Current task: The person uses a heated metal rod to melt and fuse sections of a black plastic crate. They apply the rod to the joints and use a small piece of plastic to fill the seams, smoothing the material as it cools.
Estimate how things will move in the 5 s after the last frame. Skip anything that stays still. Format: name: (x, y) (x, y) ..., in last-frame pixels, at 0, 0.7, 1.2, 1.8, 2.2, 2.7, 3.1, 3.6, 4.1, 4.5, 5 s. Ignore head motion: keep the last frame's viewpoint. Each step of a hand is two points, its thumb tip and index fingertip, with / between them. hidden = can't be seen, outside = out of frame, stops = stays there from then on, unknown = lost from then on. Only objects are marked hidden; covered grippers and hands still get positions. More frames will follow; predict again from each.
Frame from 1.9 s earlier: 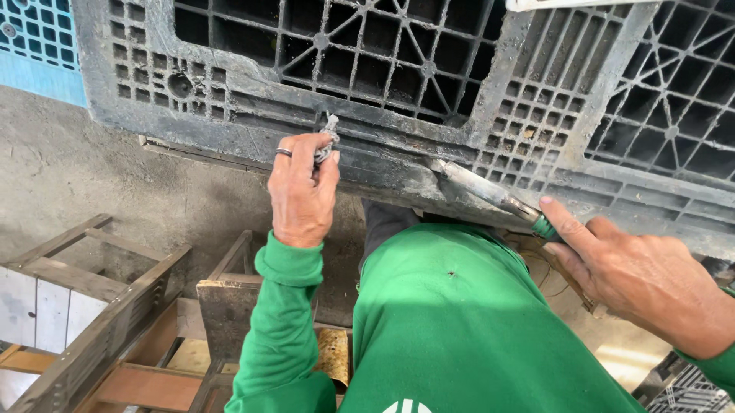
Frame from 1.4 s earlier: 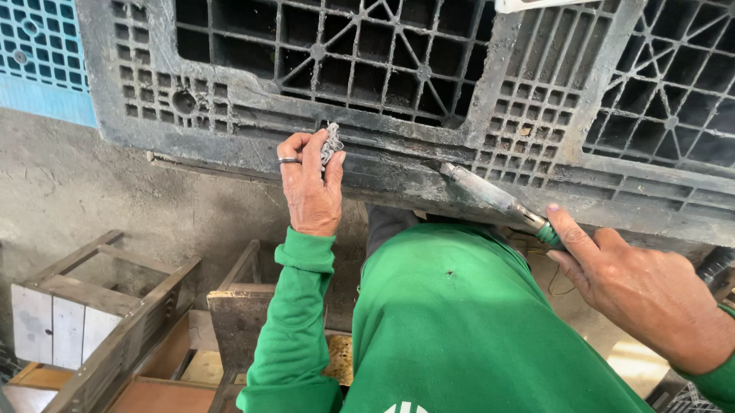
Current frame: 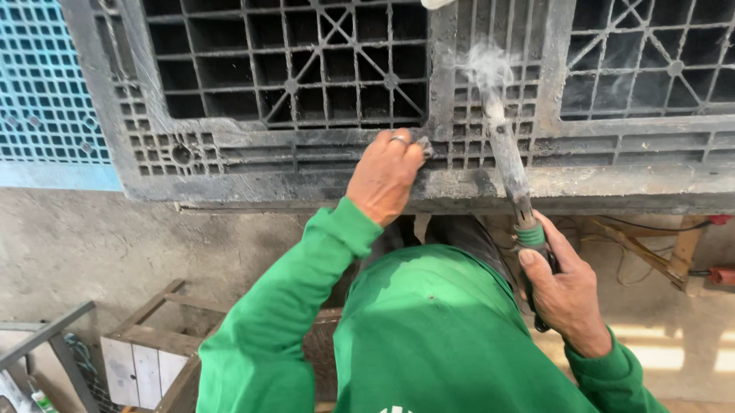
soldering iron with green and black handle: (523, 209) (489, 234) (459, 239) (424, 250) (420, 246) (422, 250) (421, 247) (421, 248) (421, 251) (422, 257) (425, 248)
small crumpled grey wad: (424, 147) (296, 138) (307, 141) (302, 144) stops
left hand: (407, 169)/(414, 158) (311, 148)/(303, 142) (316, 151)/(303, 142) (309, 153)/(296, 143) stops
right hand: (523, 255)/(533, 216) (503, 283)/(514, 238) (471, 284)/(482, 238) (438, 295)/(446, 243) (436, 291)/(441, 240) (436, 291)/(441, 238) (438, 296)/(443, 248) (434, 296)/(441, 246) (433, 299)/(443, 248) (433, 297)/(443, 244) (440, 290)/(447, 236)

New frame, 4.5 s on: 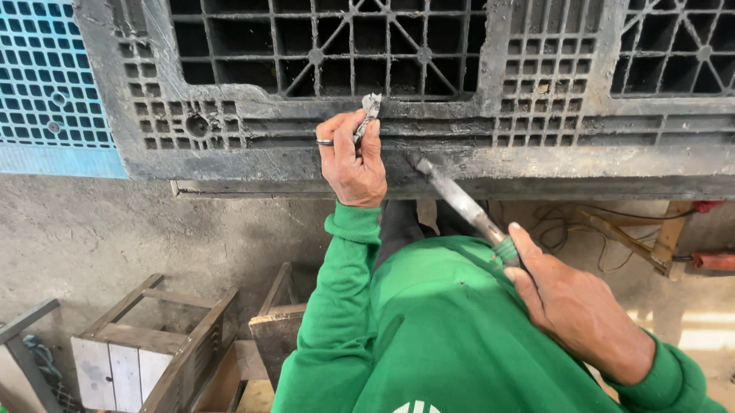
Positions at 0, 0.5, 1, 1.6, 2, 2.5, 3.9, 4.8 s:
soldering iron with green and black handle: (491, 233) (495, 223) (505, 234) (452, 257) (444, 253) (443, 256) (452, 249) (463, 238)
small crumpled grey wad: (369, 114) (367, 109) (388, 111) (428, 123) (437, 134) (448, 131) (427, 138) (424, 141)
left hand: (374, 120)/(360, 110) (373, 121)/(361, 111) (377, 130)/(386, 110) (411, 142)/(443, 102) (422, 148)/(447, 124) (431, 143)/(461, 120) (404, 156)/(450, 126) (406, 150)/(440, 123)
right hand: (507, 273)/(514, 218) (516, 266)/(518, 210) (526, 277)/(528, 224) (446, 303)/(473, 265) (431, 296)/(465, 260) (431, 297)/(458, 266) (437, 291)/(469, 260) (446, 279)/(479, 249)

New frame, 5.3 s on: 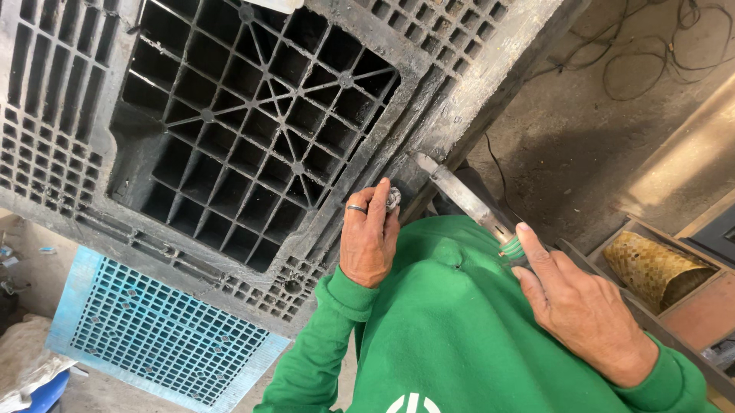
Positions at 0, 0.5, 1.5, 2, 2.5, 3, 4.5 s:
soldering iron with green and black handle: (501, 232) (519, 213) (514, 217) (505, 237) (495, 238) (498, 234) (491, 228)
small crumpled grey wad: (393, 198) (423, 164) (436, 152) (377, 183) stops
left hand: (395, 210)/(385, 178) (417, 179)/(419, 151) (428, 170)/(430, 144) (386, 187)/(378, 177) (388, 181)/(378, 170) stops
right hand: (514, 277)/(522, 223) (533, 259)/(543, 215) (529, 262)/(538, 219) (523, 285)/(529, 239) (509, 287)/(516, 233) (506, 281)/(521, 231) (507, 273)/(513, 221)

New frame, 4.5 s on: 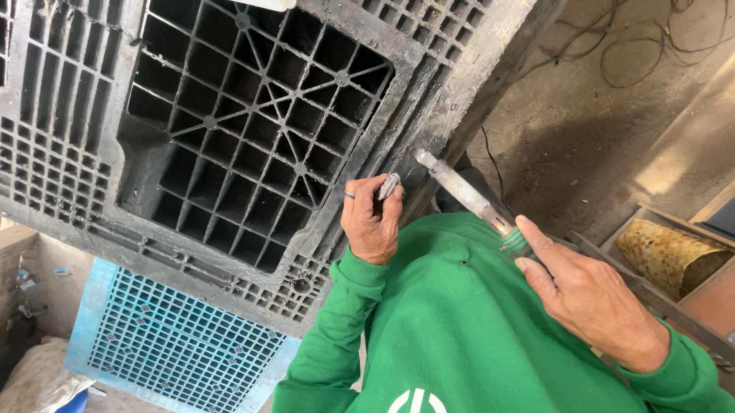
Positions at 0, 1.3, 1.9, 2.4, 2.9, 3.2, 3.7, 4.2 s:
soldering iron with green and black handle: (502, 226) (511, 228) (489, 245) (485, 239) (481, 234) (508, 245) (498, 217) (499, 218)
small crumpled grey wad: (388, 186) (384, 182) (379, 182) (380, 182) (378, 179) stops
left hand: (397, 187)/(386, 178) (393, 183)/(381, 174) (387, 182)/(376, 173) (387, 182)/(378, 174) (386, 179)/(377, 171) stops
right hand: (521, 270)/(523, 218) (531, 271)/(533, 226) (537, 267)/(485, 269) (527, 265)/(474, 265) (522, 259)/(470, 262) (534, 281)/(502, 254) (511, 254)/(513, 214) (514, 255)/(515, 212)

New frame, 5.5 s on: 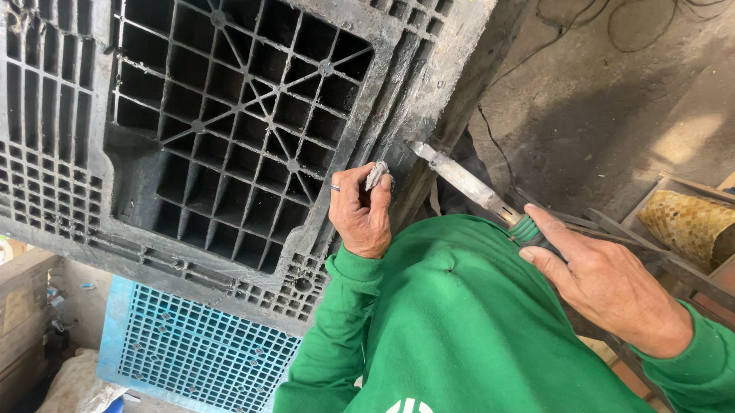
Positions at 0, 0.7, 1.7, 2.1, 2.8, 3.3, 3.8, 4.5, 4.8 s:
soldering iron with green and black handle: (508, 215) (515, 210) (525, 200) (537, 186) (539, 185) (523, 206) (502, 233) (484, 233) (478, 230)
small crumpled grey wad: (376, 174) (376, 177) (384, 120) (443, 137) (406, 228) (403, 237) (401, 232) (398, 230) (353, 237)
left hand: (384, 176)/(374, 167) (385, 177)/(374, 169) (395, 129)/(389, 114) (450, 156)/(451, 142) (422, 240)/(409, 224) (410, 237)/(391, 226) (409, 232)/(389, 222) (406, 232)/(384, 220) (363, 231)/(342, 227)
right hand: (527, 258)/(532, 205) (527, 254)/(535, 204) (535, 243)/(537, 200) (543, 231)/(538, 188) (550, 238)/(545, 193) (564, 245)/(543, 195) (549, 269)/(521, 214) (528, 272)/(505, 219) (528, 260)/(491, 217)

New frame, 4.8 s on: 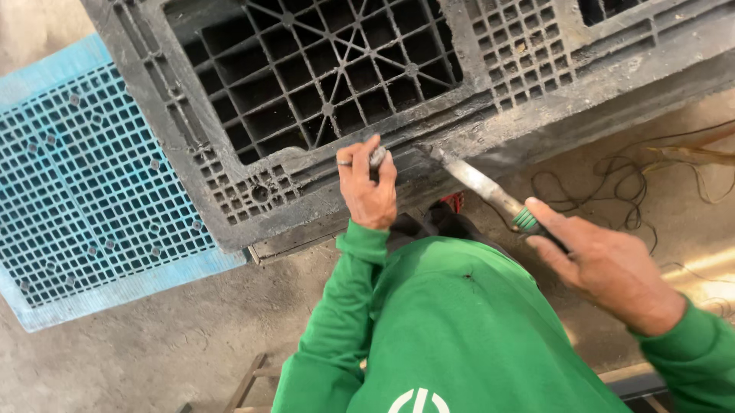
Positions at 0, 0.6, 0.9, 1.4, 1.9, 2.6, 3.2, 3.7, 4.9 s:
soldering iron with green and black handle: (510, 206) (525, 148) (529, 134) (538, 131) (534, 123) (544, 106) (537, 110) (541, 92) (532, 92)
small crumpled grey wad: (377, 156) (387, 146) (387, 143) (388, 142) (393, 140) (397, 141) (398, 142) (390, 142) (410, 170)
left hand: (389, 158)/(378, 141) (396, 143)/(383, 129) (396, 141)/(382, 127) (397, 141)/(383, 127) (401, 139)/(387, 127) (404, 138)/(389, 127) (408, 138)/(393, 126) (399, 138)/(382, 129) (419, 166)/(401, 158)
right hand: (533, 246)/(531, 201) (570, 162)/(546, 130) (571, 142)/(547, 113) (587, 147)/(559, 114) (586, 133)/(552, 107) (575, 85)/(551, 85) (562, 80)/(565, 93) (572, 66)/(562, 73) (565, 63)/(551, 72)

